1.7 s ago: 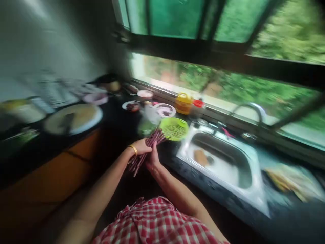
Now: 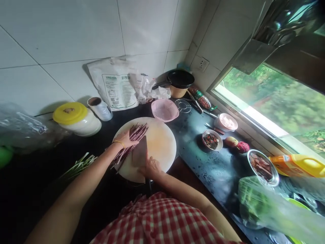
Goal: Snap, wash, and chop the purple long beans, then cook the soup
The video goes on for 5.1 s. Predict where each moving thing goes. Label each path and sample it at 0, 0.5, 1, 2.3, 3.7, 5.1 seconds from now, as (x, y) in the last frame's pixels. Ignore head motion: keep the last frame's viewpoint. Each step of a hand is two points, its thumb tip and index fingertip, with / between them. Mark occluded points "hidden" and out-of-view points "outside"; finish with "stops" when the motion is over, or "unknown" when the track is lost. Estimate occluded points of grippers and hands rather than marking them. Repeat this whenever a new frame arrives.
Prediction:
bunch of purple long beans: (129, 143) (134, 144) (137, 148) (135, 148) (134, 152) (133, 152)
steel cleaver: (140, 152) (170, 146) (163, 133) (153, 133) stops
left hand: (138, 142)/(130, 128) (142, 146)/(141, 131) (155, 152)/(149, 132) (159, 141)/(148, 131) (154, 142)/(148, 133) (153, 147)/(143, 136)
right hand: (140, 166)/(146, 148) (180, 157)/(178, 157) (177, 144)/(173, 142) (166, 143)/(163, 141) (163, 143)/(159, 136) (164, 145)/(160, 137)

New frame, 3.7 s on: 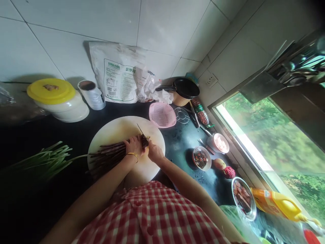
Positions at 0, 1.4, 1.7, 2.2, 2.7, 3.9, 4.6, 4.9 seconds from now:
steel cleaver: (143, 136) (144, 136) (142, 139) (136, 134) (141, 141) (138, 141) (132, 137) (132, 135)
left hand: (143, 148)/(138, 136) (140, 152)/(132, 138) (139, 150)/(132, 138) (139, 151)/(132, 137) (139, 149)/(132, 139) (134, 153)/(125, 140) (133, 151)/(124, 137) (134, 149)/(126, 140)
right hand: (152, 151)/(150, 143) (153, 154)/(151, 144) (153, 157)/(150, 148) (145, 149)/(144, 143) (153, 158)/(150, 150) (151, 159)/(147, 150) (142, 150)/(139, 144) (144, 151)/(140, 144)

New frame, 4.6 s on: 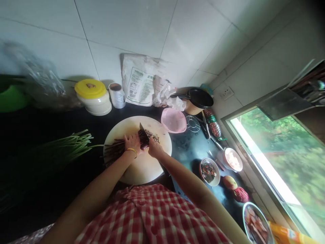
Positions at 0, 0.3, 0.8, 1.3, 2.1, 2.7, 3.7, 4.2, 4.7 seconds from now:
steel cleaver: (144, 136) (144, 133) (143, 135) (145, 137) (145, 134) (137, 136) (138, 140) (133, 135) (139, 143)
left hand: (142, 148)/(137, 134) (144, 147)/(138, 137) (143, 149)/(138, 138) (143, 148)/(138, 138) (140, 154)/(133, 135) (139, 149)/(134, 138) (137, 151)/(131, 139) (137, 150)/(130, 136) (133, 153)/(127, 139)
right hand: (151, 149)/(150, 143) (153, 150)/(150, 143) (151, 148)/(149, 142) (155, 156)/(152, 148) (152, 151)/(151, 144) (146, 151)/(144, 144) (150, 158)/(147, 150) (140, 149)/(139, 140) (150, 160)/(147, 151)

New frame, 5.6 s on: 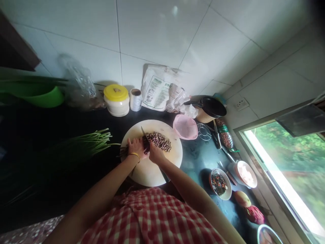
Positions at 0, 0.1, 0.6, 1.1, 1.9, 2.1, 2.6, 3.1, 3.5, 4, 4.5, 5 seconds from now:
steel cleaver: (145, 139) (146, 139) (149, 145) (144, 138) (148, 145) (144, 143) (139, 135) (146, 142) (146, 142) (145, 141) (142, 145) (137, 139)
left hand: (146, 153)/(141, 138) (146, 154)/(141, 137) (143, 153)/(139, 141) (143, 152)/(139, 141) (141, 155)/(137, 142) (141, 155)/(137, 142) (141, 155)/(137, 140) (141, 165)/(138, 140) (144, 161)/(140, 141) (142, 158)/(135, 140) (140, 155)/(134, 143) (139, 155)/(134, 142)
right hand: (150, 152)/(150, 144) (154, 154)/(153, 146) (160, 165)/(157, 154) (151, 154)/(149, 147) (158, 165)/(155, 156) (155, 164)/(151, 155) (143, 152)/(144, 141) (151, 155)/(151, 150) (152, 155)/(151, 150) (153, 156)/(151, 151) (153, 166)/(149, 158) (143, 153)/(142, 146)

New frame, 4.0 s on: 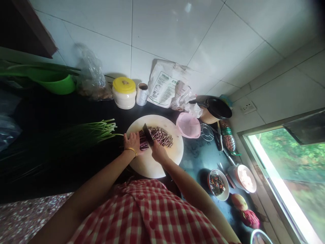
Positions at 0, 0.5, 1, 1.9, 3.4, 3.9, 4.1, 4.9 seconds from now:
steel cleaver: (148, 135) (145, 138) (141, 132) (148, 141) (148, 137) (143, 140) (141, 137) (141, 138)
right hand: (155, 150)/(153, 145) (154, 159)/(151, 151) (145, 145)/(145, 139) (156, 160)/(155, 153) (157, 156)/(154, 148) (152, 161)/(149, 155) (149, 157)/(147, 150) (148, 152)/(147, 146)

